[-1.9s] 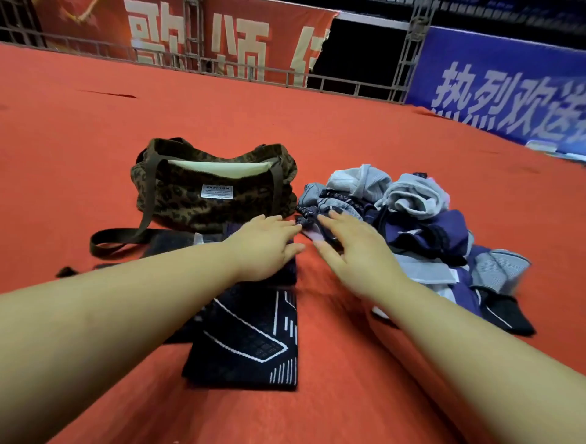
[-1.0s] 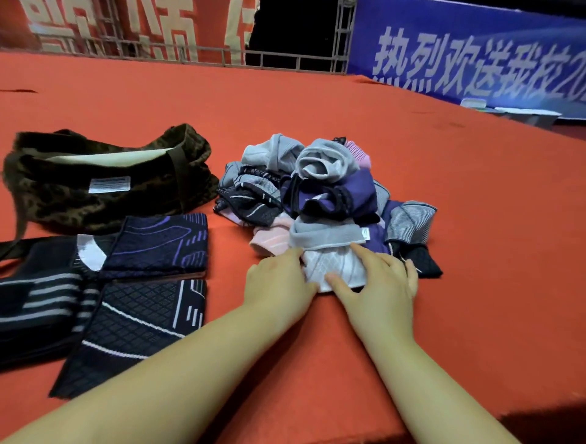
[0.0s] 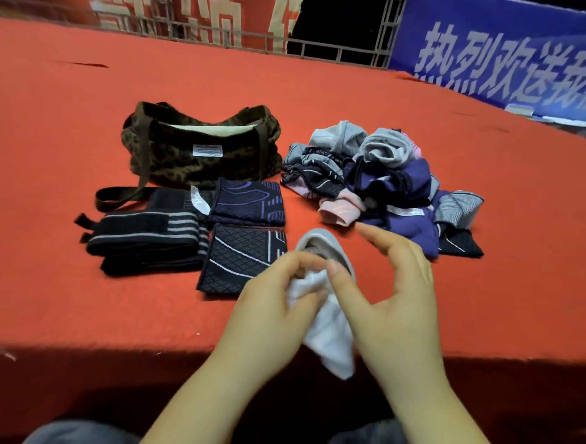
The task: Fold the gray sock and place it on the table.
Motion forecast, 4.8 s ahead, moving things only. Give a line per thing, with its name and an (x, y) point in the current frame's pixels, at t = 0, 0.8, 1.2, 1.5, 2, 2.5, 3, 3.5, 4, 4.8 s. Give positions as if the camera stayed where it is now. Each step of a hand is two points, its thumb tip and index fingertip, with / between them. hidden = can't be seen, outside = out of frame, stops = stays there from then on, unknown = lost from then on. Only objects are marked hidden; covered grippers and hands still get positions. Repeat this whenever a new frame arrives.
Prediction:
light gray patterned sock: (325, 298) (313, 329) (302, 310) (291, 306) (290, 316) (313, 365) (268, 383) (277, 381) (284, 366) (309, 422)
left hand: (325, 296)/(333, 274) (320, 306)/(306, 289) (276, 288)/(283, 287) (246, 284)/(252, 286) (228, 294)/(234, 292) (317, 375)/(313, 340) (263, 312)/(279, 312) (265, 308)/(271, 315) (248, 298)/(237, 285) (308, 324)/(309, 315)
right hand: (564, 236)/(559, 212) (357, 271)/(350, 293) (386, 269)/(370, 276) (397, 274)/(380, 284) (429, 273)/(416, 274) (342, 277)/(334, 302) (303, 340)/(325, 329) (357, 313)/(339, 322) (354, 296)/(339, 309) (323, 314)/(349, 319)

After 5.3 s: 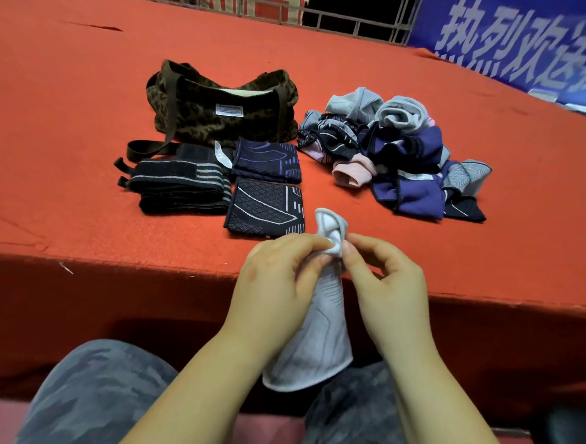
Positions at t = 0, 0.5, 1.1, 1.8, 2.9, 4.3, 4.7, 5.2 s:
light gray patterned sock: (322, 307) (296, 283) (319, 269) (348, 237) (383, 245) (378, 245) (375, 242) (390, 244)
left hand: (329, 251)/(335, 246) (290, 233)/(301, 233) (297, 230)/(274, 200) (264, 249)/(265, 226) (332, 209)/(324, 182) (307, 246)/(306, 233) (318, 222)/(328, 198) (381, 199)/(381, 196)
right hand: (340, 244)/(339, 234) (373, 235)/(357, 241) (363, 182)/(356, 193) (441, 165)/(430, 173) (439, 197)/(452, 196) (310, 259)/(307, 223) (338, 229)/(323, 225) (411, 240)/(416, 237)

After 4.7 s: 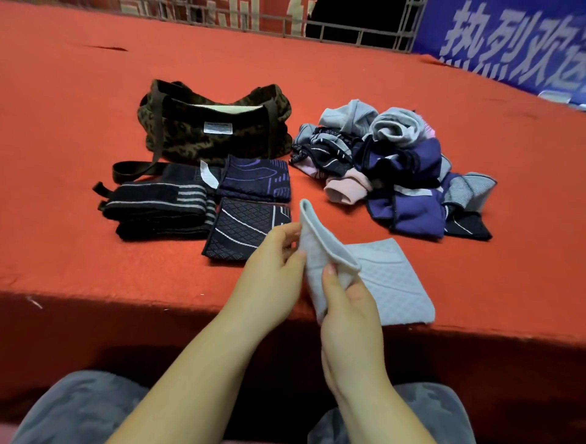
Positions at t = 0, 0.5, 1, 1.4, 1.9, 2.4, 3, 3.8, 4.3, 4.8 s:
light gray patterned sock: (362, 273) (383, 272) (386, 289) (380, 282) (385, 280) (378, 278) (306, 210) (264, 215) (248, 222) (248, 219)
left hand: (301, 250)/(311, 223) (371, 222)/(371, 218) (378, 247)/(362, 243) (369, 242)/(348, 241) (367, 277)/(370, 246) (365, 267)/(344, 271) (276, 222)/(289, 218) (238, 203)/(246, 214) (224, 204)/(214, 199) (244, 218)/(247, 192)
right hand: (321, 260)/(305, 255) (403, 270)/(409, 267) (411, 291)/(420, 278) (383, 305)/(376, 263) (373, 325)/(363, 294) (399, 248)/(386, 259) (321, 219)/(321, 206) (285, 208)/(277, 209) (264, 217)/(281, 200) (253, 225)/(253, 200)

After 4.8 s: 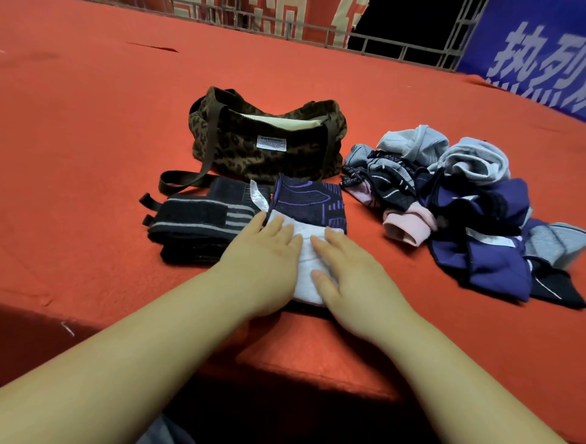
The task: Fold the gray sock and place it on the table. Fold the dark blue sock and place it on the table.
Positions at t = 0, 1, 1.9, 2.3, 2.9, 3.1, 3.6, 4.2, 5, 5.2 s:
dark blue sock with purple pattern: (485, 263) (491, 262) (458, 298) (423, 340) (422, 363) (428, 370) (429, 373) (405, 349) (425, 370) (431, 371)
left hand: (299, 253)/(302, 221) (476, 276)/(471, 256) (455, 317)/(445, 311) (456, 402)/(468, 370) (410, 378)/(396, 337) (425, 390)/(417, 329) (394, 325)/(392, 331) (305, 283)/(319, 292) (339, 331)/(337, 286) (450, 410)/(428, 333)
right hand: (311, 264)/(309, 232) (486, 285)/(519, 259) (479, 334)/(469, 309) (456, 369)/(440, 354) (473, 368)/(457, 394) (472, 366)/(455, 390) (493, 351)/(479, 376) (537, 345)/(528, 367) (551, 341)/(537, 359) (515, 334)/(514, 357)

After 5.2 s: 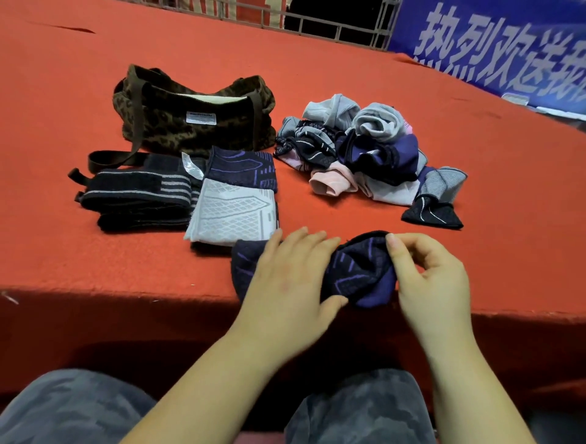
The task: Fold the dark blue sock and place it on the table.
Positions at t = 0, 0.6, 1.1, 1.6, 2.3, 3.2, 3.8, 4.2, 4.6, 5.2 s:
dark blue sock with purple pattern: (330, 270) (326, 262) (323, 255) (340, 286) (325, 279) (310, 308) (315, 340) (313, 334) (341, 313) (319, 307)
left hand: (343, 293)/(332, 249) (322, 228)/(332, 229) (299, 225)/(310, 220) (323, 241)/(310, 228) (306, 242)/(324, 239) (294, 254)/(293, 237) (302, 267)/(318, 272) (287, 260)/(307, 254) (317, 260)/(321, 239) (293, 247)/(319, 238)
right hand: (386, 236)/(383, 249) (343, 256)/(351, 241) (388, 256)/(384, 263) (408, 235)/(403, 243) (351, 255)/(385, 227) (375, 241)/(367, 259) (366, 246)/(386, 216) (362, 265)/(369, 229) (381, 239)/(378, 235) (372, 256)/(389, 257)

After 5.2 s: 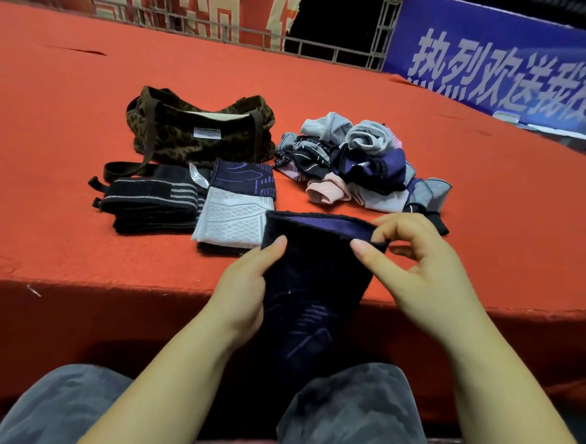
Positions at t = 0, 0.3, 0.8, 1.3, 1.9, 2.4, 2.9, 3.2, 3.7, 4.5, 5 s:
dark blue sock with purple pattern: (311, 293) (324, 291) (366, 270) (361, 261) (355, 263) (362, 256) (355, 254) (372, 253) (382, 269) (364, 267) (327, 267)
left hand: (289, 242)/(312, 235) (295, 221)/(329, 227) (334, 285)/(336, 277) (333, 215)/(332, 200) (339, 272)/(315, 249) (295, 269)/(320, 247) (303, 236)/(305, 196) (354, 218)/(354, 212) (379, 239)/(365, 232) (364, 253)/(356, 250) (315, 243)/(329, 222)
right hand: (355, 246)/(370, 248) (352, 249)/(359, 211) (394, 224)/(386, 214) (417, 257)/(436, 235) (363, 262)/(373, 238) (310, 285)/(305, 246) (346, 253)/(336, 246) (383, 256)/(391, 235) (402, 277)/(416, 253) (390, 265)/(392, 251) (347, 236)/(345, 200)

